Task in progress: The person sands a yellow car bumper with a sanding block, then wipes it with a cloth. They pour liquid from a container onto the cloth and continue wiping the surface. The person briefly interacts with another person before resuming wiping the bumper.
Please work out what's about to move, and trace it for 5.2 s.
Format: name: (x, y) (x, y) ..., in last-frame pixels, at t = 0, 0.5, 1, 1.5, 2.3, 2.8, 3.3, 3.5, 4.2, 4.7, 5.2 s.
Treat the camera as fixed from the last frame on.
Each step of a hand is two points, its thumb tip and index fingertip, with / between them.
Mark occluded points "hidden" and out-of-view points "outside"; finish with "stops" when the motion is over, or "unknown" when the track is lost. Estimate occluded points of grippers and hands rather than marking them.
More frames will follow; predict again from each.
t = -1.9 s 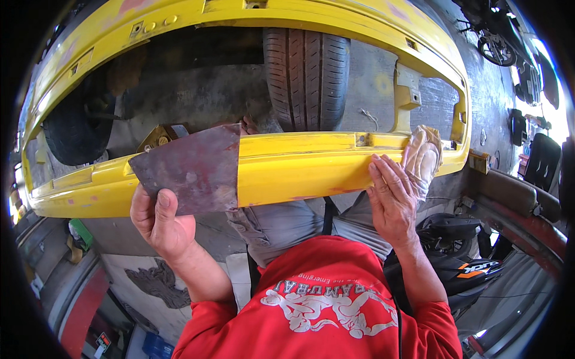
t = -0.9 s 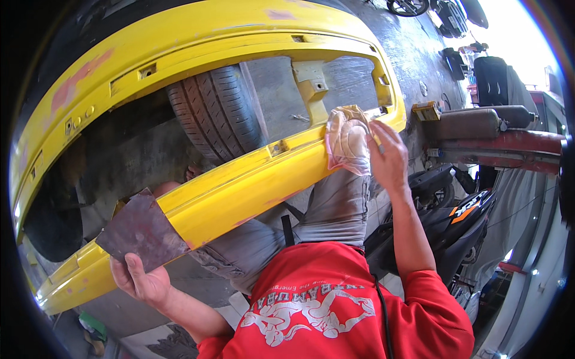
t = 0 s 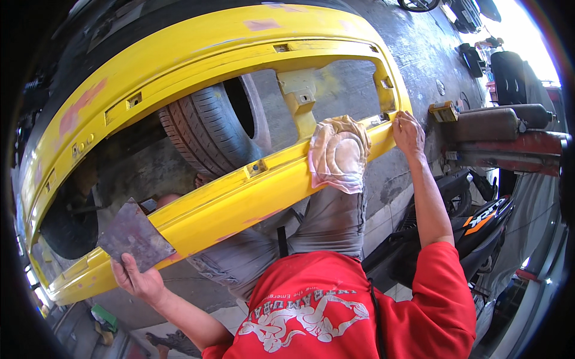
right hand: (398, 119)/(398, 117) (393, 121)/(395, 121) (407, 110)/(412, 110) (400, 117)/(407, 113) (399, 116)/(407, 112) (388, 108)/(392, 97) unknown

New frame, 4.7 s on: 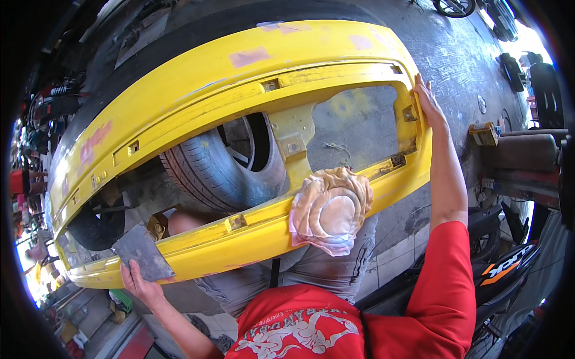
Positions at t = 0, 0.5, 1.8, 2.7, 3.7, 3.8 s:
right hand: (415, 88)/(421, 74) (419, 95)/(420, 77) (418, 93)/(421, 78) (420, 97)/(423, 81) (414, 87)/(412, 87) (414, 87)/(412, 87)

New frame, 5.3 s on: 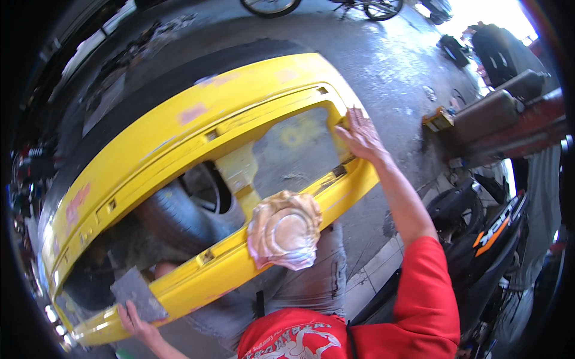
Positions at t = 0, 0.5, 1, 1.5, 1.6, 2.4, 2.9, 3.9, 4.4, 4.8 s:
right hand: (336, 128)/(352, 108) (328, 86)/(345, 81) (345, 101)/(358, 95) (355, 130)/(353, 115) (356, 136)/(353, 120) (340, 105)/(341, 105) (363, 139)/(362, 139) (343, 100)/(341, 98) (355, 117)/(357, 115) (364, 160)/(364, 147)

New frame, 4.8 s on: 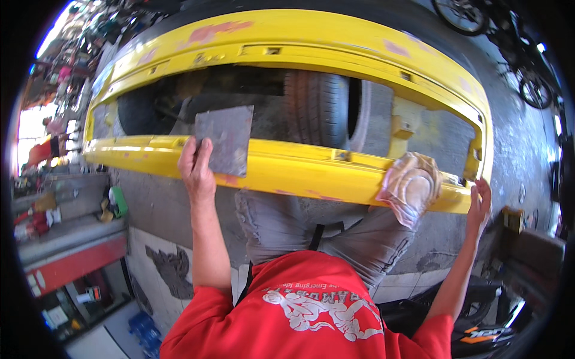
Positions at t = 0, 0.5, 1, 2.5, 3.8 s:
dark gray square sanding sheet: (224, 141) (322, 202) (367, 192) (377, 193) (411, 178)
left hand: (201, 141)/(201, 138) (300, 205)/(298, 181) (173, 159)/(162, 145) (214, 145)/(210, 148) (175, 149)/(160, 145)
right hand: (475, 189)/(480, 181) (337, 215)/(339, 214) (379, 206)/(377, 209) (384, 210)/(382, 210) (425, 197)/(418, 187)

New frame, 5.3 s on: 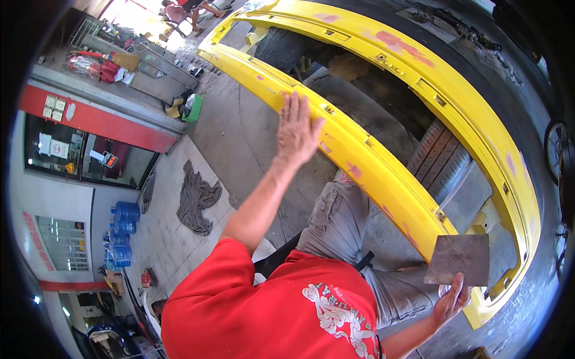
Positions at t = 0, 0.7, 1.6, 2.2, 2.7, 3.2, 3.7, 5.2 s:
dark gray square sanding sheet: (458, 260) (384, 205) (362, 144) (369, 143) (367, 144) (376, 152) (375, 167) (233, 98)
stained tan and pink cloth: (451, 291) (457, 266) (419, 221) (446, 266) (493, 295) hidden hidden hidden
left hand: (329, 122)/(312, 99) (370, 205)/(377, 194) (344, 147)/(348, 139) (352, 143)/(356, 137) (352, 144)/(356, 135) (362, 155)/(363, 147) (364, 170)/(368, 163) (214, 111)/(225, 100)
right hand: (458, 277)/(453, 275) (435, 267)/(470, 257) (403, 227)/(421, 210) (437, 266)/(456, 259) (495, 296)/(502, 290) (490, 297)/(500, 291) (474, 300)/(483, 295) (427, 222)/(433, 222)

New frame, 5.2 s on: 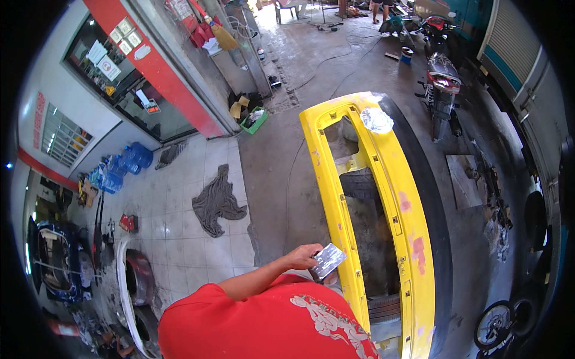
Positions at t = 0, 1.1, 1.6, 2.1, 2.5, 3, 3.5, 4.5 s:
dark gray square sanding sheet: (328, 261) (283, 138) (322, 111) (334, 112) (316, 100) (346, 100) (352, 98) (329, 102)
stained tan and pink cloth: hidden (343, 249) (309, 218) (282, 197) (275, 190) (280, 190) (279, 184) (309, 153)
left hand: (316, 262)/(322, 253) (280, 137)/(280, 137) (319, 110)/(319, 109) (330, 110)/(334, 109) (314, 98)/(317, 98) (346, 100)/(348, 98) (351, 97)/(352, 95) (331, 98)/(335, 101)
right hand: (363, 334)/(366, 334) (344, 244)/(349, 248) (311, 213)/(314, 221) (285, 191)/(286, 202) (278, 186)/(280, 195) (281, 184)/(282, 195) (281, 180)/(282, 190) (310, 150)/(311, 160)

